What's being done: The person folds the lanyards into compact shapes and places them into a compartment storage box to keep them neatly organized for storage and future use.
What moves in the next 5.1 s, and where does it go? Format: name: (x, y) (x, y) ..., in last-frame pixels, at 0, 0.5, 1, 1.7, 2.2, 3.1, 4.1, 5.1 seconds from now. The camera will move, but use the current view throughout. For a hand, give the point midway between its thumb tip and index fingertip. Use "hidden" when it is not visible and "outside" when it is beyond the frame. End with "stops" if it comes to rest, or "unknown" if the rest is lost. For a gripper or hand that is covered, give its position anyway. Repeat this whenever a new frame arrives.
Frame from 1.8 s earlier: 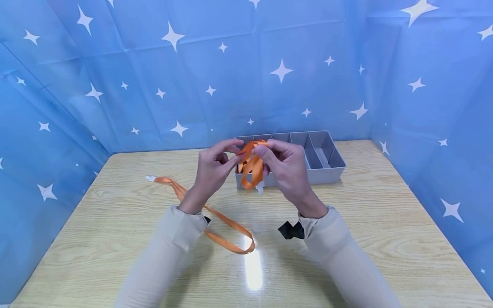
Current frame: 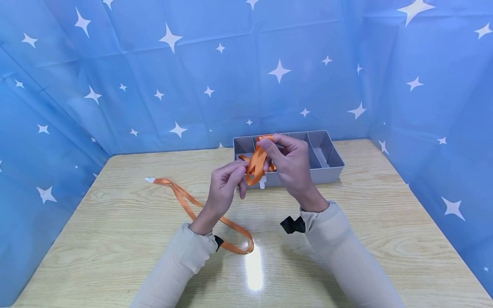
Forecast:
left hand: (255, 167) (259, 165) (266, 174) (265, 176) (259, 173) (256, 166) (256, 161) (259, 162)
right hand: (265, 144) (264, 144) (259, 147) (262, 147) (262, 149) (259, 162) (255, 173) (258, 176)

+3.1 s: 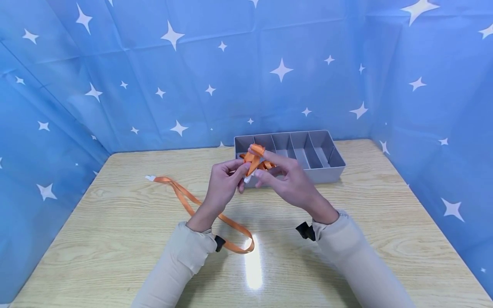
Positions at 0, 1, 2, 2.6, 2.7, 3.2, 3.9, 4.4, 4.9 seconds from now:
orange lanyard with white clip: (255, 159) (253, 158) (253, 156) (252, 155) (252, 155) (252, 153) (248, 151) (251, 153) (251, 154)
left hand: (257, 165) (257, 160) (260, 161) (259, 161) (259, 161) (259, 159) (255, 155) (257, 157) (259, 159)
right hand: (260, 161) (257, 172) (260, 175) (258, 173) (258, 172) (260, 169) (261, 165) (268, 156) (265, 157)

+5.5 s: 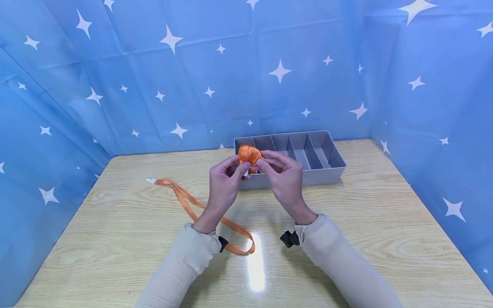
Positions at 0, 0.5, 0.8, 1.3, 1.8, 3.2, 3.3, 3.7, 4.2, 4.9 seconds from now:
orange lanyard with white clip: (249, 156) (249, 155) (245, 155) (252, 157) (258, 160) (284, 155) (285, 153) (289, 154) (289, 156) (285, 164)
left hand: (256, 160) (256, 159) (251, 157) (258, 162) (263, 168) (252, 161) (249, 161) (246, 164) stops
right hand: (265, 157) (263, 159) (263, 159) (261, 155) (261, 160) (286, 152) (289, 151) (294, 151) (292, 157) (290, 154)

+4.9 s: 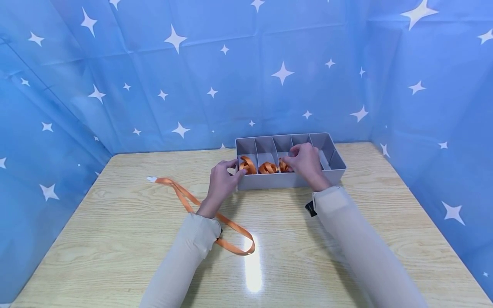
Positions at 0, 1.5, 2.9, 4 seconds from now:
orange lanyard with white clip: (193, 207) (193, 207) (193, 207) (203, 214)
left hand: (247, 165) (239, 169) (214, 206) (205, 211)
right hand: (291, 155) (260, 174) (227, 222) (234, 234)

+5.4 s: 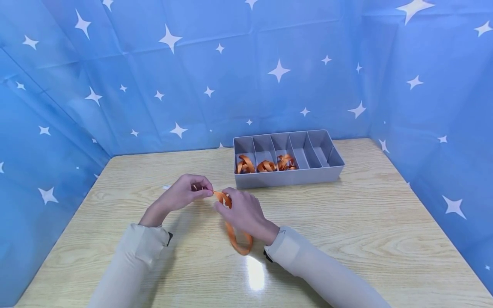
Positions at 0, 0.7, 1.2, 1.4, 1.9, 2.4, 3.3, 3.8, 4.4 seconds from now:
orange lanyard with white clip: (223, 200) (223, 202) (216, 190) (215, 193) (219, 184) (220, 182) (223, 176) (228, 172) (231, 169)
left hand: (218, 194) (220, 185) (218, 174) (219, 172) (216, 165) (211, 152) (215, 139) (220, 137) (230, 142)
right hand: (224, 199) (220, 195) (221, 190) (220, 192) (226, 187) (224, 188) (232, 193) (237, 184) (240, 166)

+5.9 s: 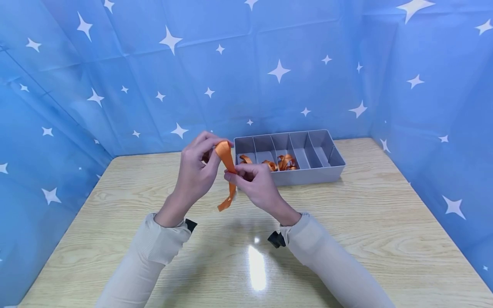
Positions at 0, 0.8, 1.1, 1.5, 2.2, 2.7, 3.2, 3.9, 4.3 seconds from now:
orange lanyard with white clip: (230, 169) (228, 175) (228, 175) (235, 178) (247, 175) (248, 169) (250, 166) stops
left hand: (233, 145) (220, 136) (219, 139) (226, 145) (245, 162) (251, 166) (253, 173) (261, 175) (260, 174)
right hand: (232, 175) (234, 189) (234, 188) (239, 183) (246, 165) (251, 154) (255, 147) stops

